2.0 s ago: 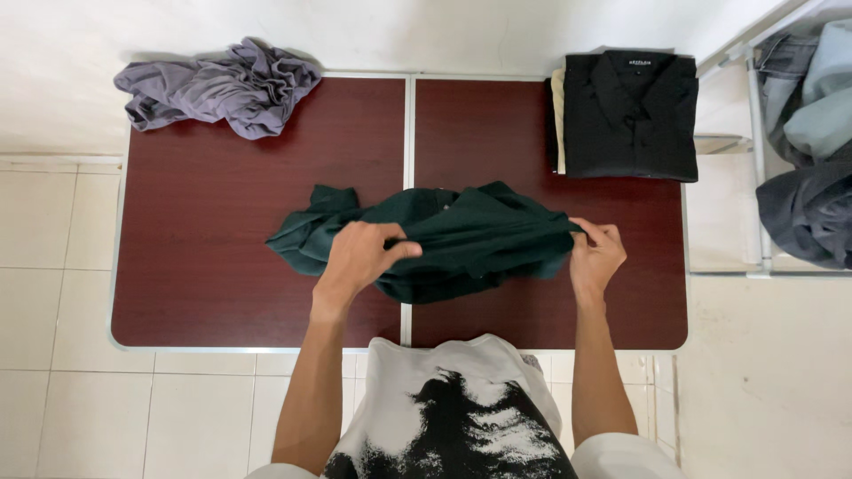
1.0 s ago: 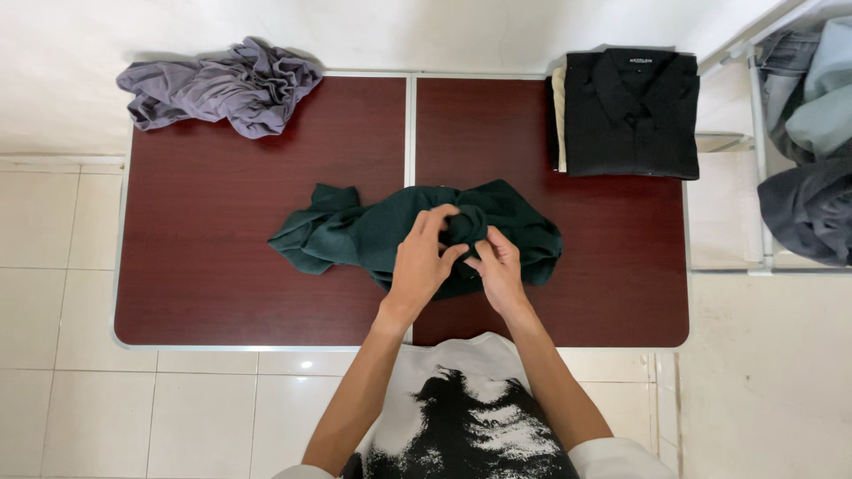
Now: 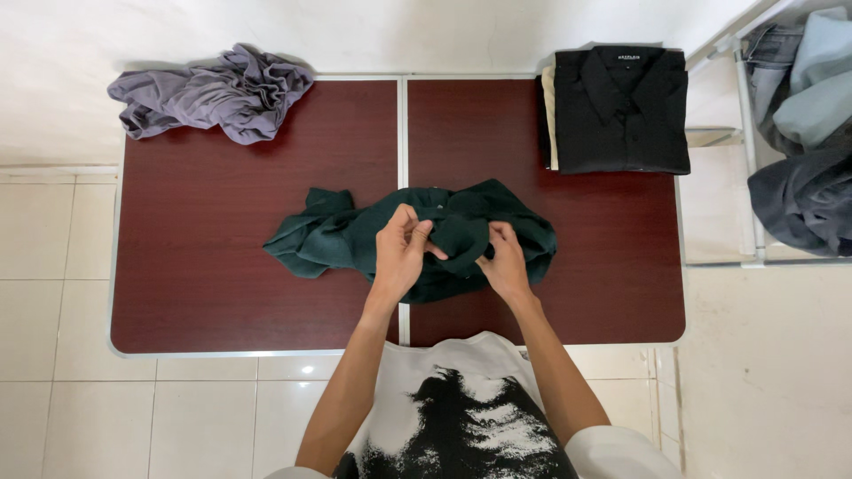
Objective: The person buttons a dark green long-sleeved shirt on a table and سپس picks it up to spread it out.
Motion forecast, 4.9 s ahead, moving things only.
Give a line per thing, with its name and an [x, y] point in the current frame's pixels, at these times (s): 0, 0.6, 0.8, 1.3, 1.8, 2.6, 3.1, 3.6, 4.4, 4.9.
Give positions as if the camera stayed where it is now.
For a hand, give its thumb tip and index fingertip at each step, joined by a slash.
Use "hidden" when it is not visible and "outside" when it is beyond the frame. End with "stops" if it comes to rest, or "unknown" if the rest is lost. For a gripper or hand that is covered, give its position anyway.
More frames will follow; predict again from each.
left hand: [429, 219]/[422, 232] [410, 208]/[413, 219] [434, 214]/[435, 213] [455, 244]/[446, 231] [408, 229]/[421, 221] [397, 219]/[419, 208] [455, 245]/[452, 233] [429, 248]/[429, 227] [464, 246]/[450, 237] [441, 243]/[443, 241]
right hand: [474, 250]/[480, 226] [523, 232]/[517, 216] [461, 257]/[464, 235] [465, 236]/[463, 231] [479, 237]/[478, 243] [459, 261]/[459, 259] [469, 247]/[469, 244] [501, 235]/[503, 244] [470, 238]/[470, 245] [500, 224]/[487, 227]

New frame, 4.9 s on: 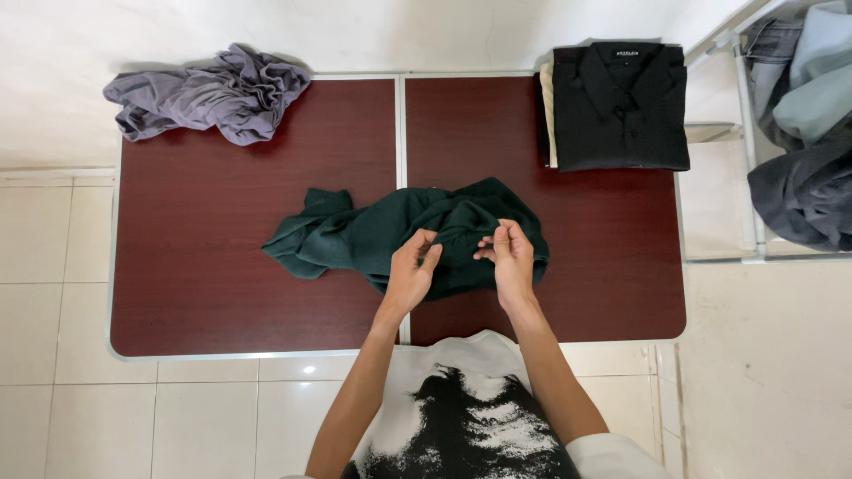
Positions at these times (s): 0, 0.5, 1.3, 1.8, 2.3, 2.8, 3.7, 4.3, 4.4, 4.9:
left hand: [439, 244]/[441, 242] [455, 248]/[447, 240] [436, 231]/[439, 236] [415, 225]/[422, 231] [428, 231]/[433, 237] [454, 274]/[442, 230] [393, 250]/[405, 218] [465, 267]/[458, 254] [455, 262]/[450, 253] [452, 264]/[452, 259]
right hand: [498, 224]/[486, 227] [474, 238]/[474, 244] [462, 247]/[464, 242] [446, 265]/[452, 239] [450, 263]/[453, 250] [475, 240]/[465, 237] [496, 243]/[496, 245] [496, 239]/[492, 234] [495, 240]/[496, 229] [495, 228]/[493, 226]

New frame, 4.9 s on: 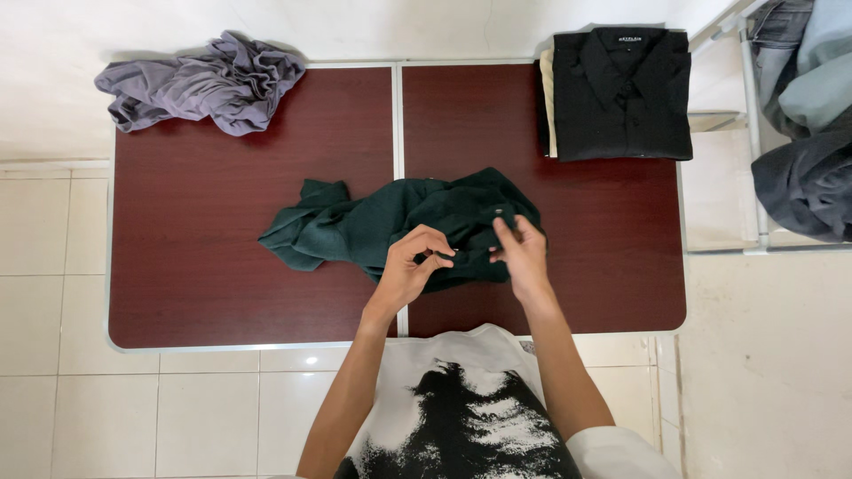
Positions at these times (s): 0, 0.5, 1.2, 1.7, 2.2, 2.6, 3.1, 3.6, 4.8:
left hand: [451, 259]/[451, 253] [466, 262]/[460, 240] [422, 230]/[428, 233] [442, 251]/[447, 243] [423, 223]/[424, 225] [437, 234]/[425, 217] [453, 242]/[457, 233] [452, 245]/[459, 238] [448, 241]/[451, 229]
right hand: [496, 222]/[494, 221] [477, 231]/[482, 218] [509, 230]/[510, 222] [513, 220]/[510, 218] [484, 243]/[484, 232] [470, 258]/[463, 245] [471, 257]/[467, 249] [470, 257]/[473, 243] [480, 241]/[477, 228]

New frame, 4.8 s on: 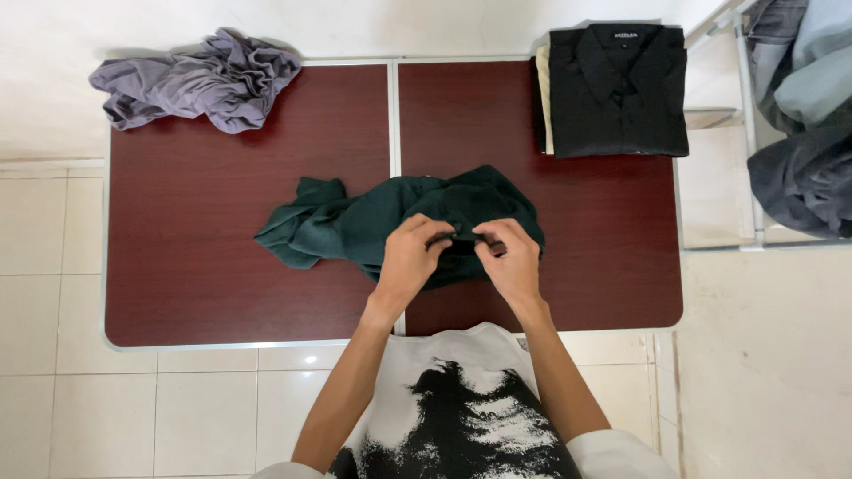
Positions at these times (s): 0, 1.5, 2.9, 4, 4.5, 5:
dark green long-sleeved shirt: [413, 224] [415, 223] [415, 227] [388, 205] [393, 202] [399, 187]
left hand: [447, 239]/[450, 227] [442, 254]/[448, 235] [390, 264]/[374, 230] [282, 203]/[264, 190] [324, 271]/[305, 254] [332, 201]/[326, 204]
right hand: [479, 239]/[477, 225] [474, 259]/[467, 232] [444, 259]/[468, 222] [568, 185]/[588, 167] [499, 228]/[499, 226] [519, 214]/[541, 190]

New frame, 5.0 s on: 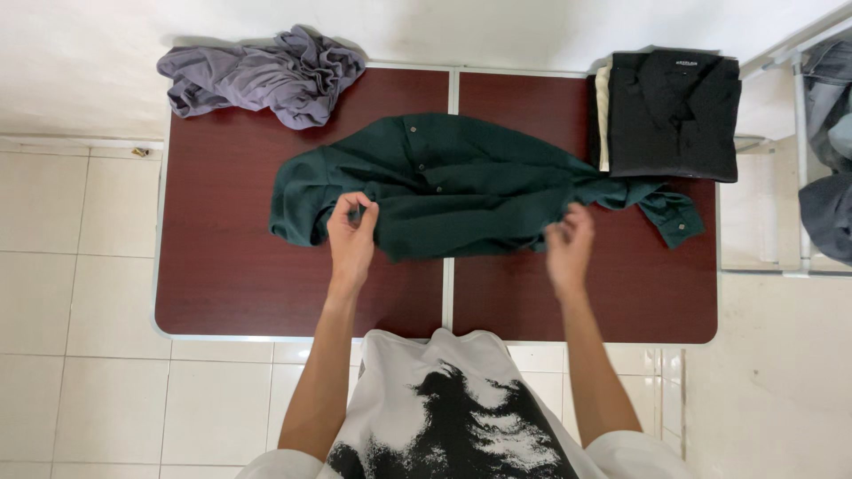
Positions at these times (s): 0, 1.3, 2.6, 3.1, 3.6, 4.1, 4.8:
dark green long-sleeved shirt: [439, 193] [443, 199] [442, 238] [442, 232] [451, 268] stops
left hand: [376, 204]/[371, 206] [368, 226]/[366, 226] [351, 267]/[329, 246] [324, 213]/[334, 217] [344, 300]/[330, 309] [385, 219]/[381, 192] [364, 230]/[359, 230]
right hand: [550, 226]/[574, 204] [559, 235]/[553, 217] [548, 268]/[561, 253] [575, 224]/[568, 236] [563, 295]/[572, 296] [499, 240]/[499, 204] [558, 250]/[569, 247]

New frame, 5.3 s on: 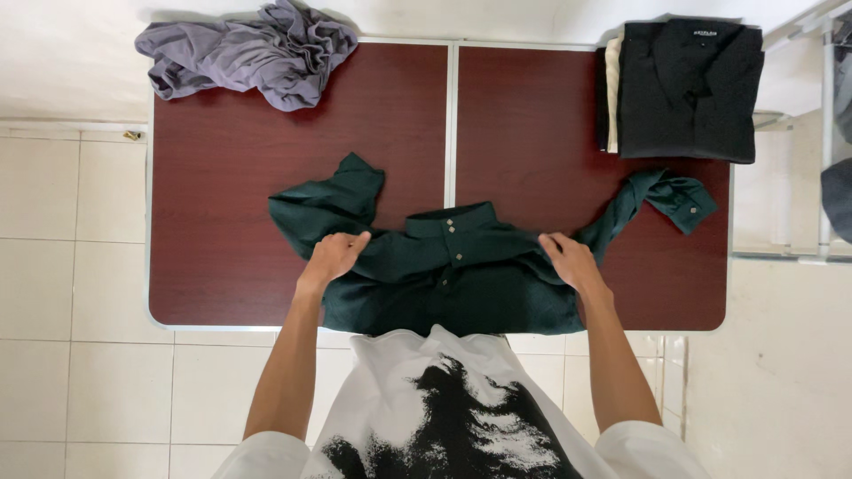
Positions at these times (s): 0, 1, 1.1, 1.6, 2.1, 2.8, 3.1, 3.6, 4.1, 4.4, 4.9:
dark green long-sleeved shirt: [450, 270] [451, 269] [451, 273] [451, 265] [457, 275] [454, 269] [457, 264] [455, 263] [457, 259] stops
left hand: [372, 240]/[362, 243] [422, 233]/[416, 210] [426, 238]/[420, 223] [436, 222]/[425, 207] [427, 252]/[431, 217] [384, 240]/[378, 225] [383, 234]/[383, 225] [401, 210]/[393, 190] [380, 185]/[377, 183] [363, 175]/[363, 168] [370, 202]/[362, 190]
right hand: [541, 242]/[548, 248] [489, 229]/[489, 206] [484, 235]/[487, 220] [495, 230]/[497, 206] [503, 227]/[502, 212] [525, 223]/[521, 214] [525, 226]/[522, 216] [518, 227]/[516, 214] [519, 204]/[519, 190] [513, 187]/[520, 165] [535, 246]/[542, 237]

